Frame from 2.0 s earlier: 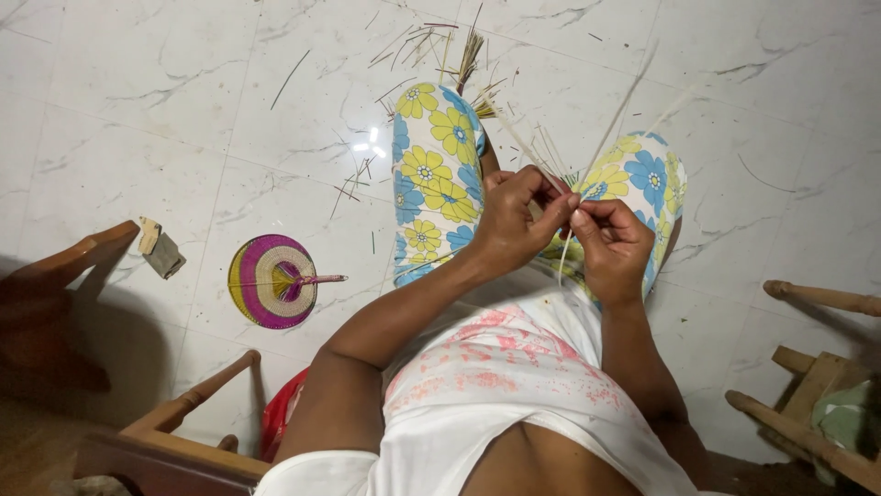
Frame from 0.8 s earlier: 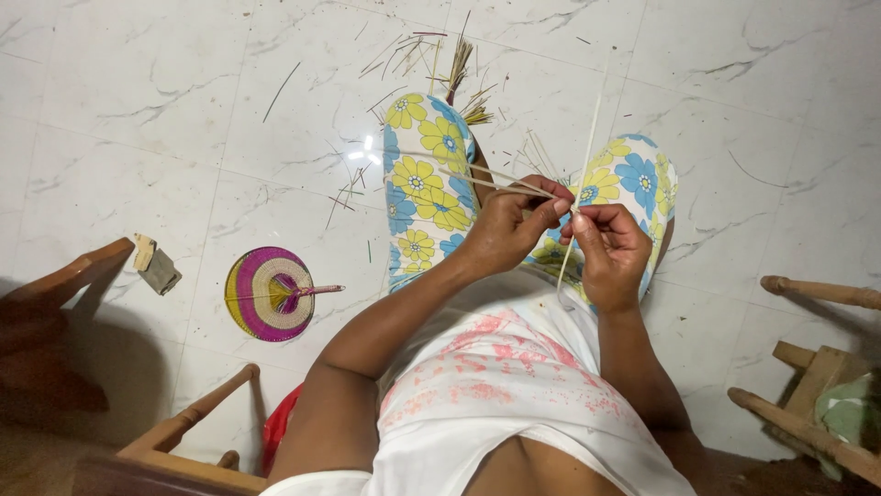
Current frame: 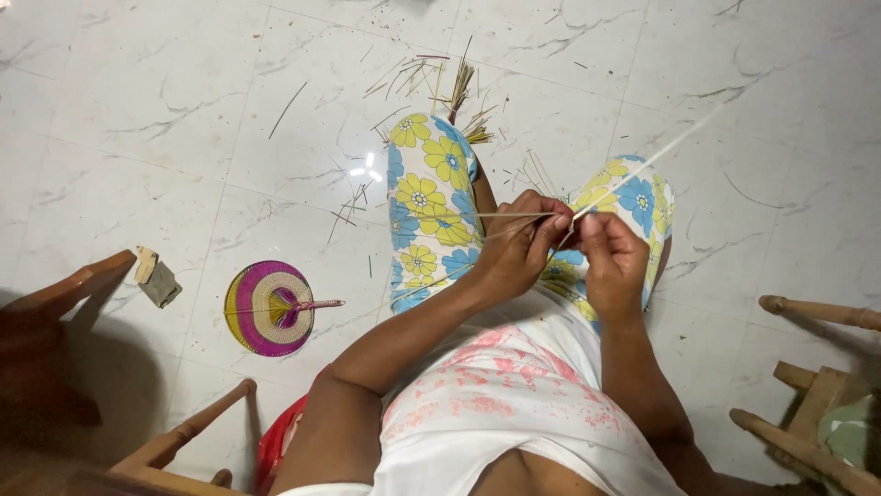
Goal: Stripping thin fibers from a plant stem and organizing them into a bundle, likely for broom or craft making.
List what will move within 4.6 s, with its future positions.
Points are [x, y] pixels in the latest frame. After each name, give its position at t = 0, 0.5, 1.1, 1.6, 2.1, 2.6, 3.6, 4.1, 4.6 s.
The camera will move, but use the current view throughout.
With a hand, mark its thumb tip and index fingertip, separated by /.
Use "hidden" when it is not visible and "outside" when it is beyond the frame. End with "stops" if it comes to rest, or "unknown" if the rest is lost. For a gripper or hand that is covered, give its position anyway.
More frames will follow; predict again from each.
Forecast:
bunch of thin pale plant fiber strips: [574, 216] [572, 228] [576, 234] [565, 239] [562, 240] [573, 238] [574, 243] [571, 250] [578, 241]
left hand: [566, 215]/[571, 215] [565, 218]/[565, 225] [566, 243]/[577, 241] [570, 243]/[566, 237] [556, 233]/[560, 236] [503, 187]/[479, 171] [570, 247]/[562, 241] [564, 247]/[556, 241] [562, 244]/[544, 244]
right hand: [588, 215]/[568, 222] [579, 229]/[575, 233] [583, 233]/[580, 236] [568, 244]/[566, 247] [567, 248]/[566, 249] [575, 248]/[575, 246] [580, 246]/[581, 244] [573, 241]/[568, 248] [590, 245]/[585, 249]

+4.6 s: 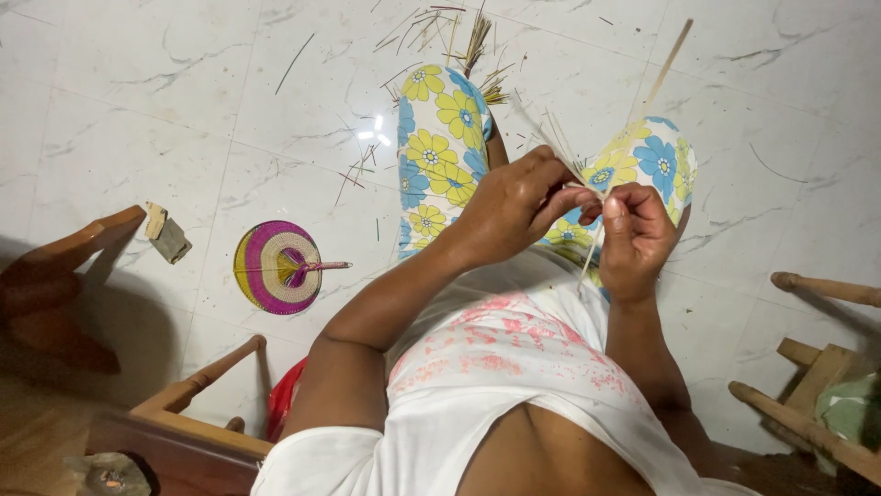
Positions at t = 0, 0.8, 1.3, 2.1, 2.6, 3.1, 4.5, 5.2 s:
bunch of thin pale plant fiber strips: [603, 194] [590, 192] [586, 194] [595, 184] [598, 187] [608, 190] [598, 174] [610, 184]
left hand: [587, 194]/[567, 195] [584, 185]/[582, 185] [579, 191]/[579, 188] [598, 193]/[598, 179] [599, 198]/[595, 195] [608, 199]/[606, 201] [597, 171]/[598, 175] [606, 188]/[603, 188]
right hand: [614, 199]/[608, 204] [596, 198]/[592, 207] [585, 205]/[589, 206] [591, 189]/[594, 193] [607, 180]/[609, 186] [631, 173]/[624, 188] [600, 180]/[590, 185] [632, 174]/[624, 185]

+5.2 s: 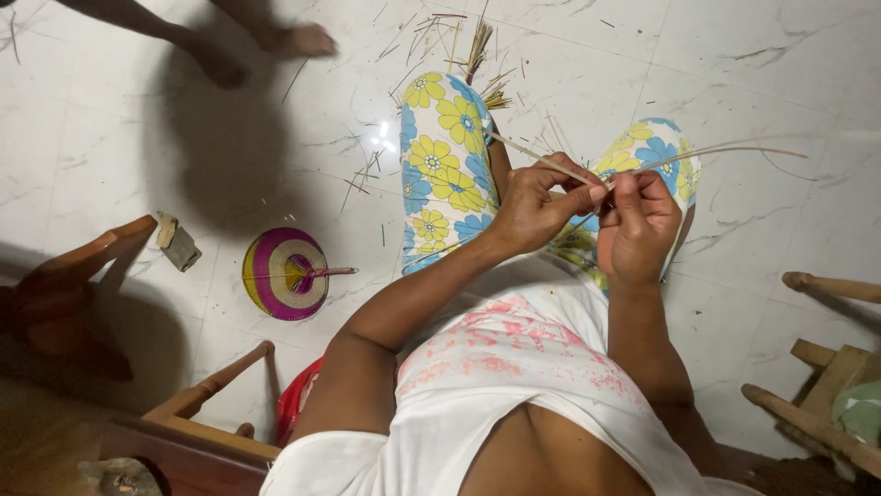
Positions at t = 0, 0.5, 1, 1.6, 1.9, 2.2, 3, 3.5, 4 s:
left hand: [605, 189]/[601, 189] [598, 190]/[600, 186] [594, 185]/[602, 184] [601, 196]/[591, 196] [609, 206]/[595, 185] [601, 193]/[592, 205] [597, 190]/[586, 197] [577, 170]/[562, 146] [597, 211]/[605, 207]
right hand: [631, 174]/[623, 185] [622, 182]/[608, 192] [606, 187]/[597, 188] [610, 191]/[611, 191] [612, 189]/[616, 199] [619, 191]/[604, 197] [602, 195]/[594, 199] [622, 196]/[622, 199] [623, 189]/[624, 197]

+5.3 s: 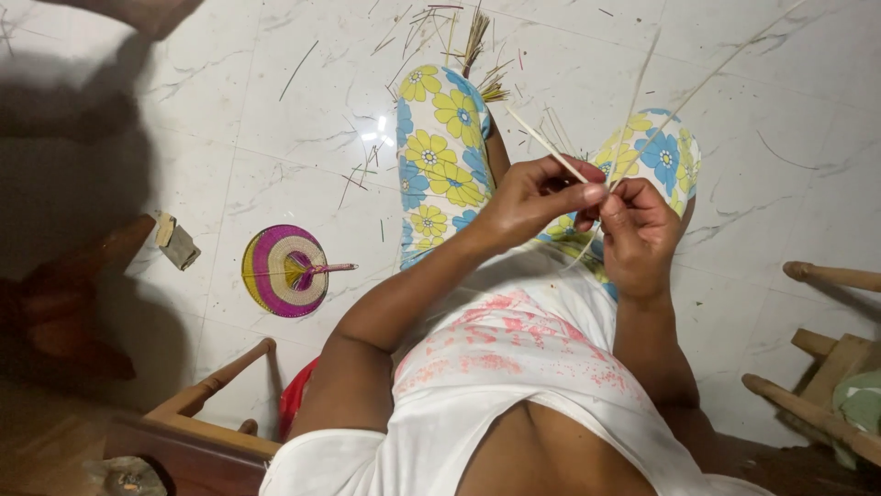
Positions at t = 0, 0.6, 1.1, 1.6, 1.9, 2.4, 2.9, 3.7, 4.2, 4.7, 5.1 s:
bunch of thin pale plant fiber strips: [607, 190] [590, 195] [586, 199] [588, 197] [591, 188] [583, 192] [583, 195] [578, 201] [582, 192] [603, 195] [601, 201]
left hand: [595, 193]/[597, 188] [577, 131]/[570, 124] [581, 173]/[572, 181] unknown
right hand: [610, 198]/[608, 199] [588, 203]/[591, 206] [593, 205]/[589, 214] [589, 202]/[590, 206] [590, 199]/[591, 202] [584, 205]/[587, 199] [584, 206]/[587, 200] [579, 210]/[578, 207] [587, 202]/[589, 199] [618, 188]/[596, 201] [610, 207]/[587, 204]

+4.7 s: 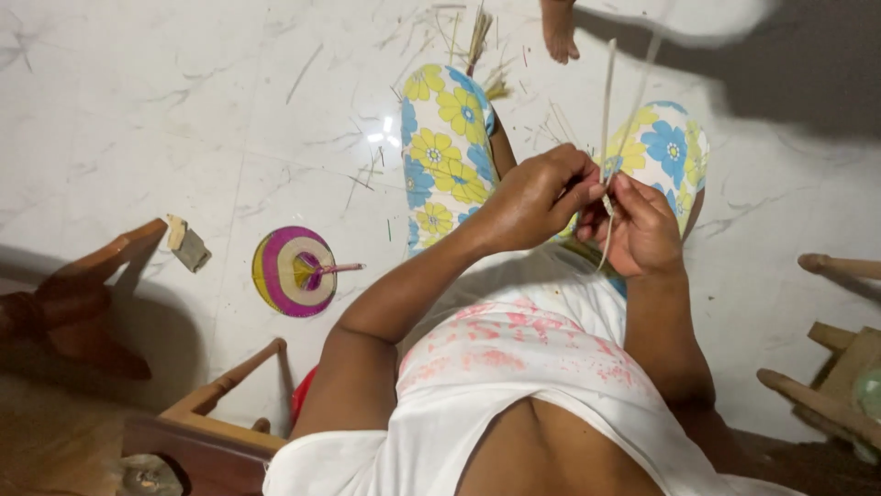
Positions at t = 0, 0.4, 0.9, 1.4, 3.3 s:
bunch of thin pale plant fiber strips: [606, 189] [604, 195] [600, 208] [602, 204] [648, 213]
left hand: [603, 191]/[591, 192] [602, 203]/[589, 200] [593, 202]/[583, 205] [591, 202]/[584, 210] unknown
right hand: [621, 181]/[600, 195] [613, 201]/[590, 198] [602, 209]/[591, 219] [613, 207]/[608, 218] [651, 221]/[648, 219]

